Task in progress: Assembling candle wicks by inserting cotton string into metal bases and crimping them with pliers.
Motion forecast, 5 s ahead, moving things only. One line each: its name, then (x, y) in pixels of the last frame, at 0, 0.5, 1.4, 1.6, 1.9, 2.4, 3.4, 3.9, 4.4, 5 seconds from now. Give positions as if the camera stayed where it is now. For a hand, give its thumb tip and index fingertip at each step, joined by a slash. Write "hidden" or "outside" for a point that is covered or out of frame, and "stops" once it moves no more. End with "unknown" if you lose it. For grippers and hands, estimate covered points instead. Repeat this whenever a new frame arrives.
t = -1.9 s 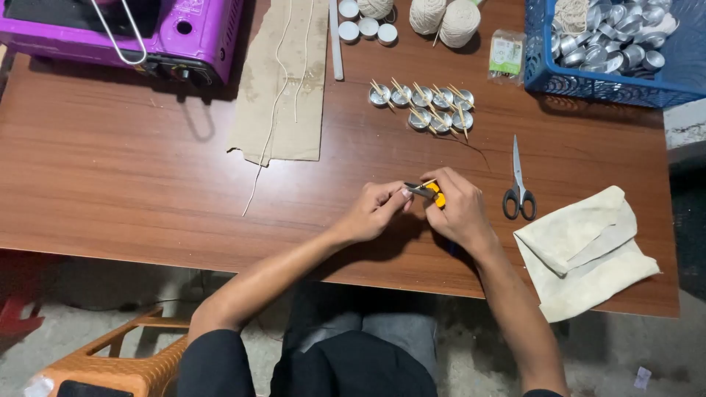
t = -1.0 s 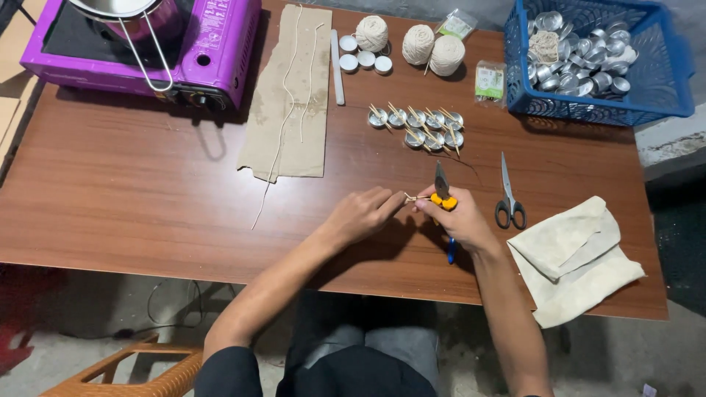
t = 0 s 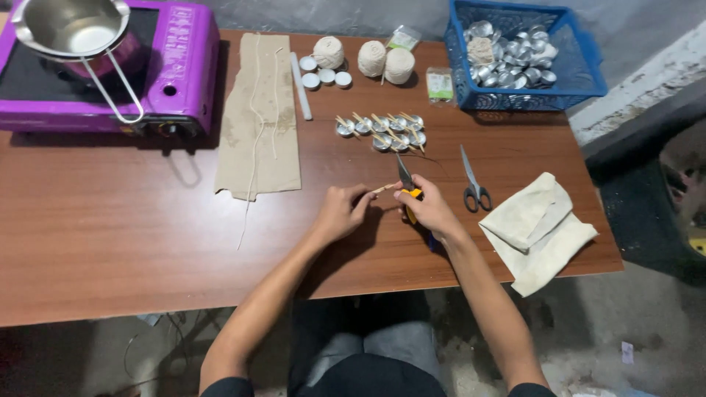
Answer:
yellow and black pliers: (410, 190) (498, 138) (490, 146) stops
toothpick holder with wick: (385, 189) (364, 182) (367, 185) (364, 186) (362, 184) (364, 184) (367, 175) (368, 174) (376, 181) (372, 175)
left hand: (371, 196)/(376, 198) (359, 186)/(357, 194) (363, 188)/(358, 199) (364, 189)/(359, 198) (361, 185)/(356, 196) (362, 187)/(354, 200) (368, 187)/(368, 178) (363, 178)/(365, 159) (368, 188)/(373, 182) (363, 184)/(368, 183)
right hand: (395, 196)/(395, 189) (492, 150)/(498, 128) (379, 188)/(376, 177) (371, 190)/(367, 181) (367, 186)/(364, 183) (374, 184)/(367, 181) (383, 177)/(377, 173) (383, 177)/(377, 174) (382, 180)/(378, 176) (397, 167)/(396, 152)

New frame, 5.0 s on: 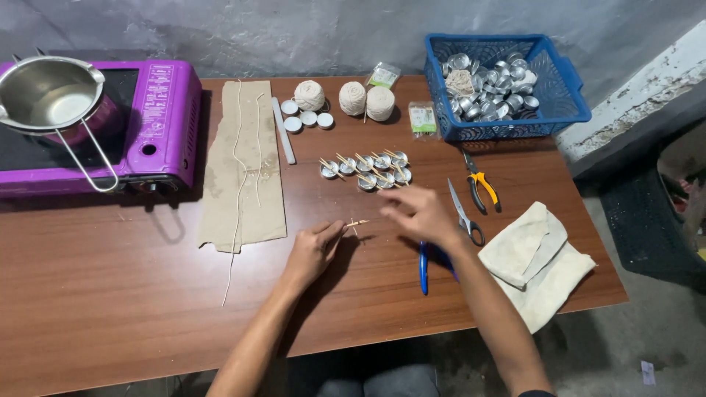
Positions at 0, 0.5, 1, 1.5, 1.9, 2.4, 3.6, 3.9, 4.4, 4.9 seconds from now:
toothpick holder with wick: (354, 224) (354, 219) (344, 209) (320, 201) (320, 203) (324, 205) (340, 208) (350, 179) stops
metal tealight cup: hidden hidden (468, 86) (363, 206) (351, 206) (351, 194) (350, 186) stops
left hand: (345, 233)/(350, 232) (344, 230)/(347, 225) (341, 223)/(339, 217) (313, 212)/(315, 209) (314, 212)/(316, 209) (318, 212)/(320, 210) (331, 218)/(328, 204) (319, 212)/(313, 195) (321, 212)/(318, 204) (320, 212)/(319, 208)
right hand: (380, 212)/(378, 198) (456, 119)/(457, 113) (470, 89)/(474, 79) (369, 201)/(364, 191) (361, 196)/(357, 189) (354, 204)/(353, 203) (353, 210)/(350, 206) (365, 188)/(365, 185) (361, 192)/(361, 190) (360, 193)/(361, 191)

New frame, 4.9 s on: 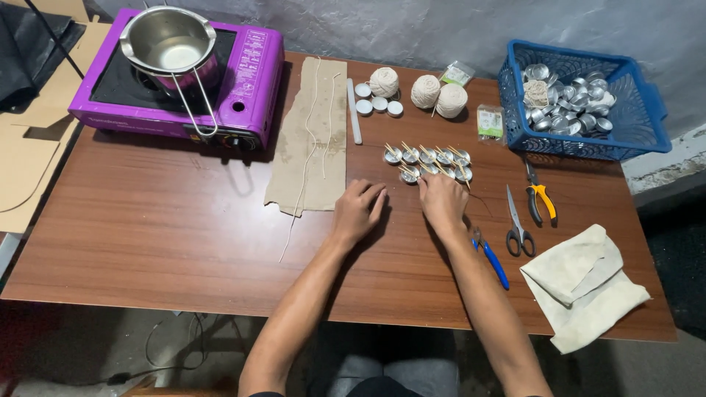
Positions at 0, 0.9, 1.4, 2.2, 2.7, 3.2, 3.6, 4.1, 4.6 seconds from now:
left hand: (386, 193)/(384, 189) (386, 192)/(384, 190) (383, 191)/(382, 187) (374, 190)/(376, 182) (375, 186)/(376, 182) (370, 183)/(370, 183) (343, 181)/(341, 172) (325, 177)/(320, 177) (319, 178)/(314, 177)
right hand: (420, 183)/(420, 182) (419, 185)/(419, 184) (420, 184)/(421, 182) (485, 230)/(485, 239) (471, 276)/(493, 268) (473, 268)/(487, 266) (470, 270)/(485, 265) (487, 261)/(498, 264) (514, 244)/(528, 248)

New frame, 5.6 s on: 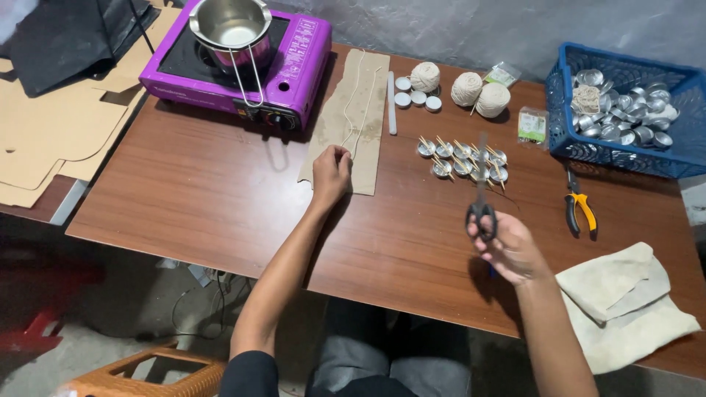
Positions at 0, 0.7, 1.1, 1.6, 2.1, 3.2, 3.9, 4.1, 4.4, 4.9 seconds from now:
black-handled scissors: (481, 202) (382, 173) (382, 171) (378, 171) (378, 172) (584, 231) (583, 207) stops
left hand: (347, 155)/(346, 155) (345, 158)/(341, 147) (345, 157)/(342, 146) (345, 159)/(341, 147) (344, 158)/(341, 149) (442, 210)/(443, 202) (446, 214)/(452, 204) (451, 218)/(453, 214) (454, 230)/(452, 215) (451, 223)/(452, 207)
right hand: (482, 217)/(473, 221) (382, 177)/(390, 190) (382, 179)/(389, 191) (378, 179)/(387, 190) (378, 182)/(390, 191) (565, 247)/(575, 249) (551, 230)/(556, 237) (542, 225)/(546, 231) (525, 223)/(533, 226) (540, 169)/(538, 164)

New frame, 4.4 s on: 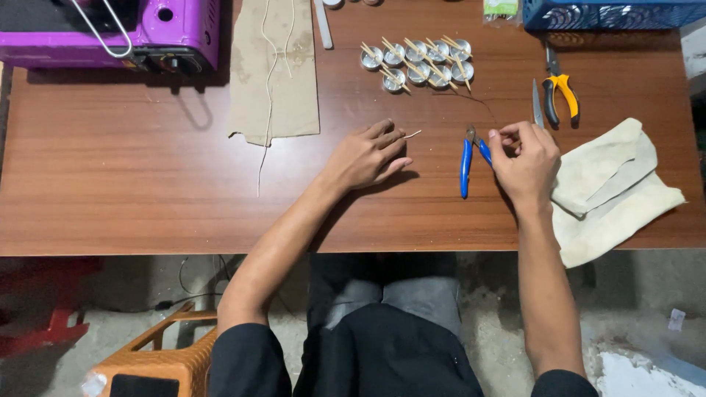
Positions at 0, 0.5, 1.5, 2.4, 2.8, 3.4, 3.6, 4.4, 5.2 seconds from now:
left hand: (411, 160)/(408, 143) (406, 154)/(406, 134) (391, 133)/(394, 129) (390, 132)/(393, 128) (389, 131)/(393, 125) (385, 126)/(390, 116) (382, 126)/(388, 117) (384, 127)/(388, 119) (378, 120)/(385, 111)
right hand: (493, 133)/(502, 135) (508, 58)/(506, 53) (494, 21)/(498, 24) (497, 14)/(498, 17) (498, 18)/(500, 20) (503, 38)/(504, 43) (504, 24)/(505, 31) (492, 23)/(494, 28) (509, 48)/(513, 45)

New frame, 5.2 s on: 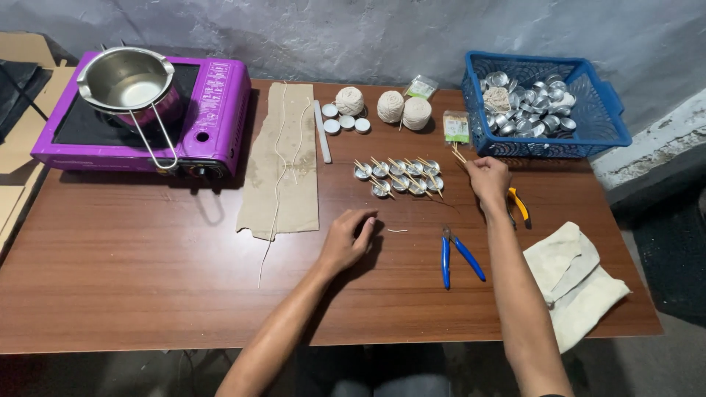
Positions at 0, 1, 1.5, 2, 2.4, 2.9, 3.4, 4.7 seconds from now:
short wick piece: (397, 230) (397, 230) (397, 230) (397, 230) (397, 230) (397, 230) (396, 230) (407, 220)
pair of toothpicks: (460, 157) (399, 232) (398, 234) (396, 233) (397, 235) (395, 236) (386, 217) (395, 226)
left hand: (373, 219)/(378, 212) (385, 231)/(389, 227) (389, 234)/(391, 232) (388, 233)/(390, 233) (391, 236)/(394, 235) (391, 239)/(398, 236) (375, 221)/(379, 221) (383, 233)/(386, 229)
right hand: (469, 167)/(472, 165) (414, 237)/(411, 234) (408, 235)/(405, 234) (405, 233)/(400, 229) (404, 235)/(401, 233) (404, 234)/(400, 232) (406, 232)/(405, 230) (413, 226)/(413, 225)

